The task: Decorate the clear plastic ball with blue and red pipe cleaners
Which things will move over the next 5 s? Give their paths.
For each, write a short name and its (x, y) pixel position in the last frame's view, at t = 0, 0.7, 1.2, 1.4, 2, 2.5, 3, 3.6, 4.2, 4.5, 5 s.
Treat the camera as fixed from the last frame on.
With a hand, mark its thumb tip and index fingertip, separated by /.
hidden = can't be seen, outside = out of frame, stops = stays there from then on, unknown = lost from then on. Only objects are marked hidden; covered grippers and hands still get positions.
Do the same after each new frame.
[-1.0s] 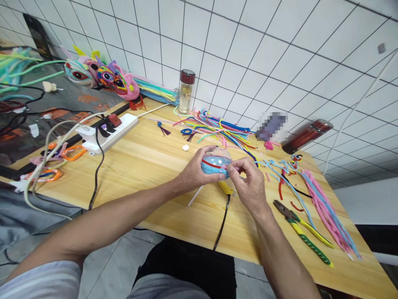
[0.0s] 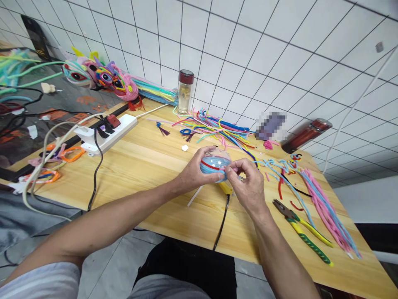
left hand: (224, 176)/(215, 149) (224, 177)/(215, 150) (225, 178)/(215, 150) (225, 177)/(215, 150) (224, 177)/(215, 151) (223, 175)/(215, 151) (222, 171)/(215, 152) (222, 170)/(214, 152) (221, 169)/(215, 153) stops

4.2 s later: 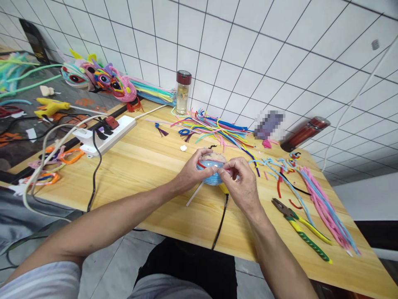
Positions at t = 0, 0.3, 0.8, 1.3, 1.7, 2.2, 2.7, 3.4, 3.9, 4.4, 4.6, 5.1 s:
red pipe cleaner: (205, 168) (215, 166) (215, 168) (216, 168) (216, 169) (216, 166) (216, 169) (218, 167) (213, 165) (213, 165) (212, 167) (211, 168)
left hand: (218, 169)/(213, 153) (216, 166)/(212, 152) (217, 167)/(212, 152) (216, 166)/(213, 152) (217, 167)/(213, 152) (215, 164)/(210, 149) (216, 167)/(213, 150) (212, 164)/(210, 147) (219, 166)/(207, 148) (215, 163)/(205, 148) (216, 164)/(205, 148) (218, 169)/(207, 148)
right hand: (222, 168)/(224, 173) (230, 166)/(231, 166) (228, 168)/(227, 170) (226, 164)/(229, 158) (224, 164)/(227, 157) (230, 161)/(229, 155) (224, 164)/(225, 156) (227, 164)/(225, 155) (225, 164)/(227, 154) (222, 166)/(227, 155) stops

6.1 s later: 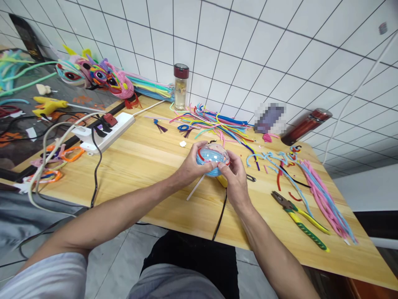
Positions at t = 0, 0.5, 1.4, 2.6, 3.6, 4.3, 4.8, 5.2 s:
clear plastic ball with blue wrapping: (213, 159) (214, 158) (212, 158) (213, 158) (200, 137) (201, 141) (208, 150) (209, 152)
red pipe cleaner: (210, 163) (211, 162) (209, 160) (209, 163) (206, 142) (208, 147) (211, 159) (212, 160)
yellow hot glue gun: (221, 180) (221, 180) (221, 180) (221, 180) (215, 168) (252, 166) (247, 176) (245, 175)
left hand: (216, 163)/(207, 143) (219, 165)/(207, 142) (216, 161)/(205, 143) (219, 166)/(210, 141) (205, 144)/(190, 120) (207, 148)/(192, 126) (214, 159)/(200, 134) (215, 161)/(201, 136)
right hand: (219, 162)/(225, 152) (222, 161)/(227, 151) (223, 161)/(226, 152) (219, 162)/(227, 148) (213, 175)/(220, 170) (243, 177)/(236, 169) (242, 186)/(230, 180) (240, 187)/(230, 182)

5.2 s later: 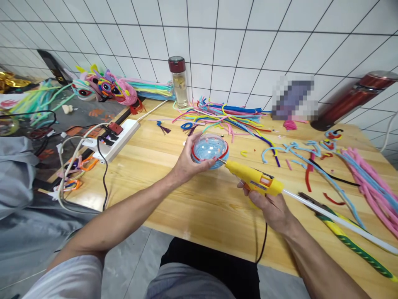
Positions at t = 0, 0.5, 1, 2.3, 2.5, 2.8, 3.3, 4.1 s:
red pipe cleaner: (215, 160) (215, 161) (215, 162) (216, 161) (215, 158) (211, 153) (210, 155) (215, 160)
yellow hot glue gun: (254, 179) (253, 179) (253, 179) (255, 181) (257, 181) (238, 171) (218, 186) (218, 186)
small black snips: (268, 178) (268, 178) (268, 178) (268, 178) (268, 178) (268, 178) (258, 173) (247, 163)
left hand: (216, 162)/(202, 134) (217, 163)/(203, 135) (217, 163)/(204, 136) (216, 162)/(204, 135) (213, 160)/(202, 135) (207, 155)/(196, 129) (207, 156)/(197, 129) (215, 160)/(203, 137)
right hand: (249, 191)/(238, 184) (247, 190)/(237, 185) (248, 191)/(239, 188) (248, 194)/(239, 188) (244, 192)/(243, 193) (239, 182)/(240, 168) (255, 176)/(252, 168) (246, 169)/(243, 164)

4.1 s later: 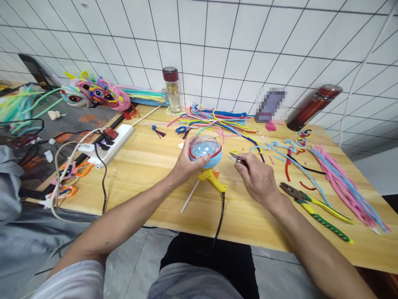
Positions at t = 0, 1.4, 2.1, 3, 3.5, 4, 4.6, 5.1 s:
clear plastic ball with blue wrapping: (206, 152) (210, 157) (211, 157) (211, 158) stops
red pipe cleaner: (210, 158) (212, 164) (212, 165) (213, 165) stops
small black snips: (238, 159) (226, 168) stops
left hand: (210, 157)/(198, 138) (216, 164)/(202, 142) (216, 165)/(203, 142) (217, 166)/(204, 142) (217, 165)/(204, 143) (219, 168)/(204, 142) (216, 165)/(206, 142) (216, 164)/(208, 141)
right hand: (237, 164)/(234, 160) (224, 169)/(225, 172) stops

